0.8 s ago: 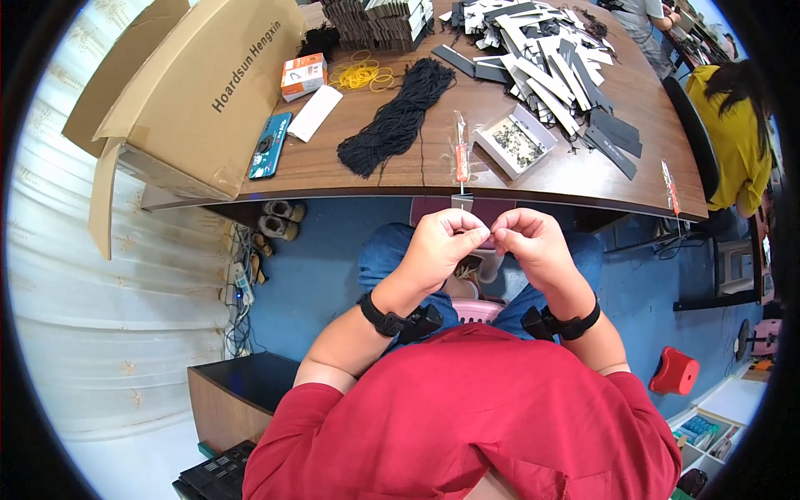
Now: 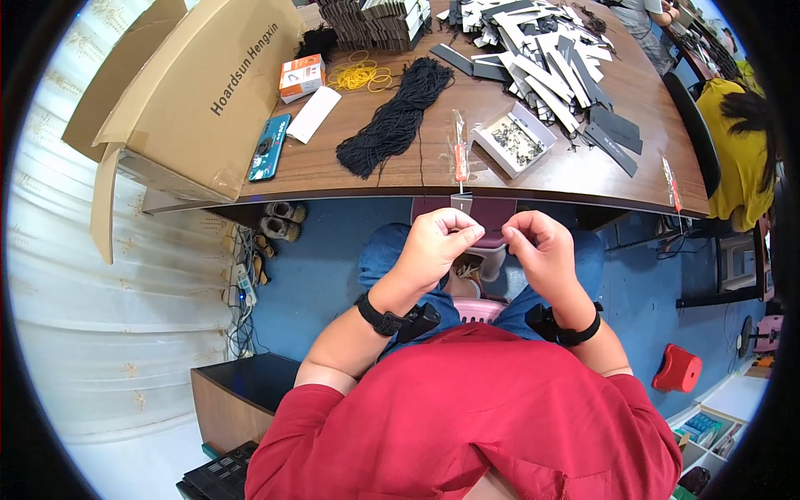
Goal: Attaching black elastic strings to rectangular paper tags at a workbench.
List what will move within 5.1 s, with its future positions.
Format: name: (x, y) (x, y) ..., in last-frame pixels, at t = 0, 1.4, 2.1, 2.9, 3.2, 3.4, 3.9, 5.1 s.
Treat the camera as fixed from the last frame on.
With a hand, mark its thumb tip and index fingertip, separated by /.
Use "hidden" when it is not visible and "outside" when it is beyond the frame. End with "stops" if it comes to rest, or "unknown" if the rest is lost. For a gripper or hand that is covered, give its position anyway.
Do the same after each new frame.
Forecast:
black elastic string: (492, 231) (465, 224) (463, 209) (465, 219) (465, 212) (464, 215) (465, 213) (456, 243)
black and white rectangular paper tag: (461, 204) (461, 204) (461, 204) (461, 204) (461, 204) (458, 209) (452, 208) (447, 245)
left hand: (481, 230)/(480, 228) (458, 225)/(460, 222) (447, 212)/(446, 210) (460, 225)/(465, 221) (463, 223)/(467, 220) (462, 223)/(467, 221) (462, 224)/(467, 222) (454, 249)/(459, 249)
right hand: (506, 233)/(509, 232) (474, 237)/(474, 226) (479, 214)/(483, 213) (467, 231)/(467, 233) (481, 213)/(481, 202) (472, 215)/(472, 204) (471, 212)/(472, 200) (463, 243)/(464, 236)

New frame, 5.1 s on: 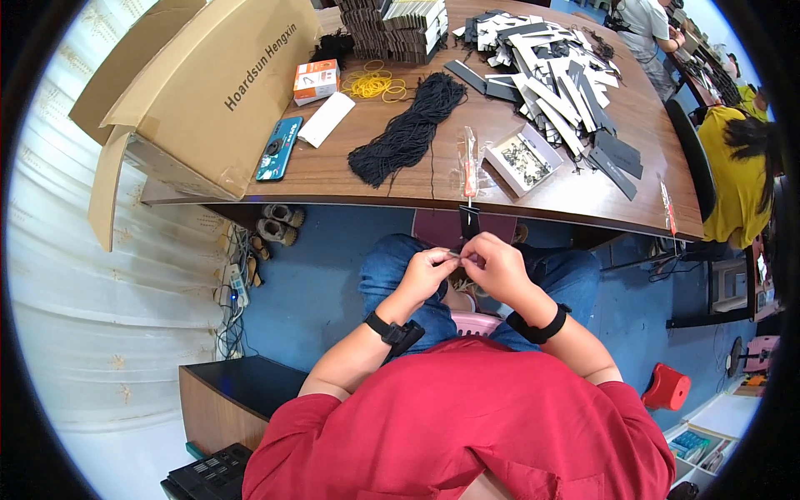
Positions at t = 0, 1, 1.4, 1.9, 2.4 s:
black elastic string: (460, 256) (455, 261) (462, 256) (483, 257) (511, 242)
black and white rectangular paper tag: (451, 257) (469, 251) (457, 257) (466, 266) (454, 289)
left hand: (457, 262)/(462, 262) (439, 256)/(442, 260) (456, 248)/(465, 251) (481, 270)/(486, 254) (484, 271)/(490, 267)
right hand: (467, 256)/(468, 249) (499, 240)/(480, 219) (465, 264)/(463, 245) (487, 262)/(479, 254) (537, 213)/(535, 216)

